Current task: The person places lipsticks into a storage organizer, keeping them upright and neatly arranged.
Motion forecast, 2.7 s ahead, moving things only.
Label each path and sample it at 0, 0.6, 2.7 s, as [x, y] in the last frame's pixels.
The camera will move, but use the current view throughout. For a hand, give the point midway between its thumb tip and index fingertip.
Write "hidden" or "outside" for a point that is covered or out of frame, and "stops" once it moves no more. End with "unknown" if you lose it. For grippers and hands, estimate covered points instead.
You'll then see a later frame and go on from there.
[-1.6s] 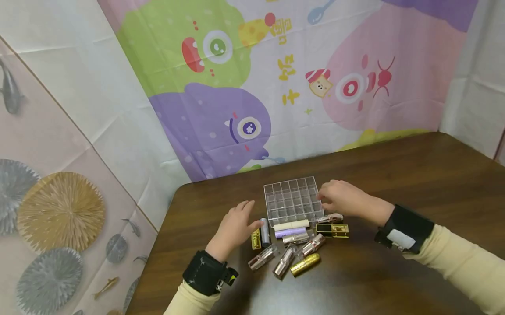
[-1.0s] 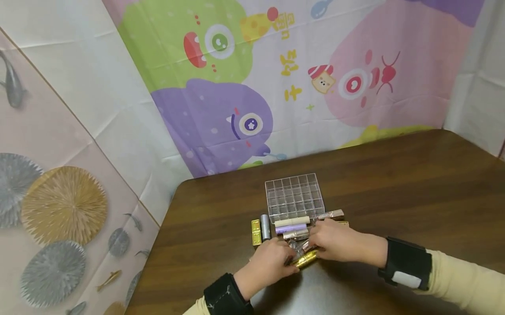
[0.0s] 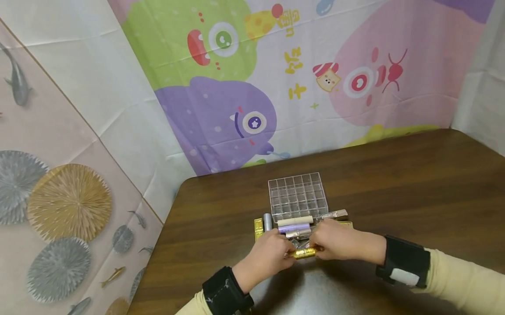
slim round gold lipstick: [304, 253] [293, 198] hidden
left hand: [288, 252] [277, 202] unknown
right hand: [314, 246] [295, 196] unknown

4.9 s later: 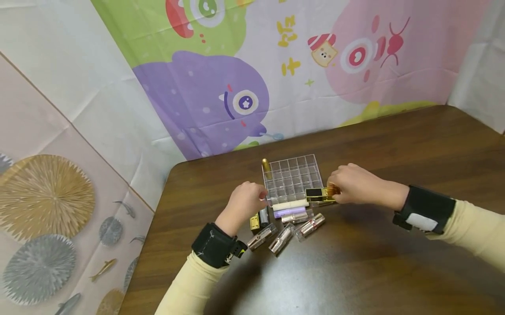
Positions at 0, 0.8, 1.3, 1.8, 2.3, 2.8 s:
square black and gold lipstick: [322, 195] [293, 189] [294, 183] [280, 163] [275, 161] [273, 164]
left hand: [264, 199] [280, 191] [278, 184] [270, 160] [269, 151] [272, 156]
right hand: [328, 193] [302, 188] [305, 185] [316, 183] [322, 185] [325, 186]

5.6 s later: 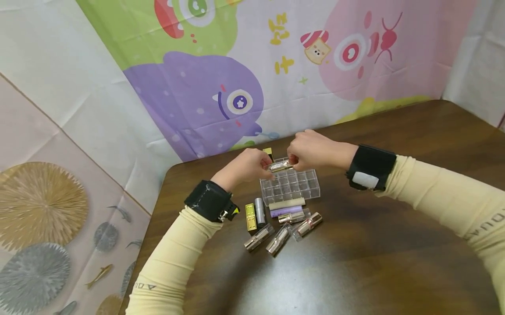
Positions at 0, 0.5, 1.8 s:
left hand: [269, 173] [265, 172] [271, 150]
right hand: [289, 166] [286, 167] [317, 177]

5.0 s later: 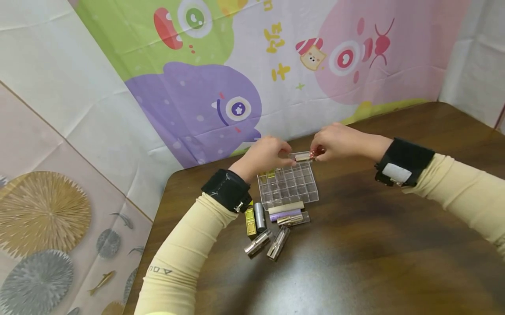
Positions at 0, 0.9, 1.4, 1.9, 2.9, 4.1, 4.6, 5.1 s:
rose-gold lipstick with clear cap: [305, 156] [283, 158] [283, 161] [283, 164] [283, 159] stops
rose-gold lipstick with clear cap: [293, 220] [293, 220] [293, 220] [293, 220] [291, 219] [301, 198] [308, 171] [292, 157]
left hand: [289, 160] [277, 150] [279, 156] [279, 157] [256, 150] [250, 159] [246, 166] [238, 174]
right hand: [311, 159] [321, 160] [323, 164] [321, 168] [302, 208] [312, 192] [312, 166] [294, 146]

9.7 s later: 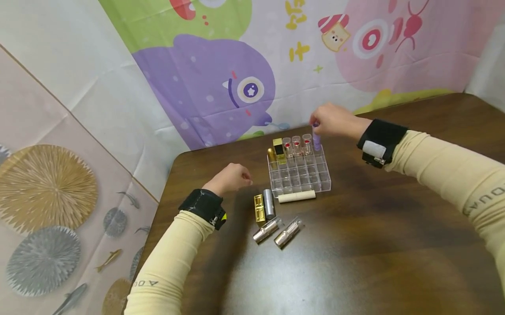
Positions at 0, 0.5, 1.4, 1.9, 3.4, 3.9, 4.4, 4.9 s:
lavender lipstick tube: [316, 137] [319, 148] stops
cream lipstick tube: [297, 196] [297, 196] [297, 196] [297, 196] [295, 200] [301, 190] [323, 180] [330, 160]
right hand: [308, 128] [310, 139] [317, 136] [305, 180] [308, 198] [314, 188] [321, 171] [323, 147]

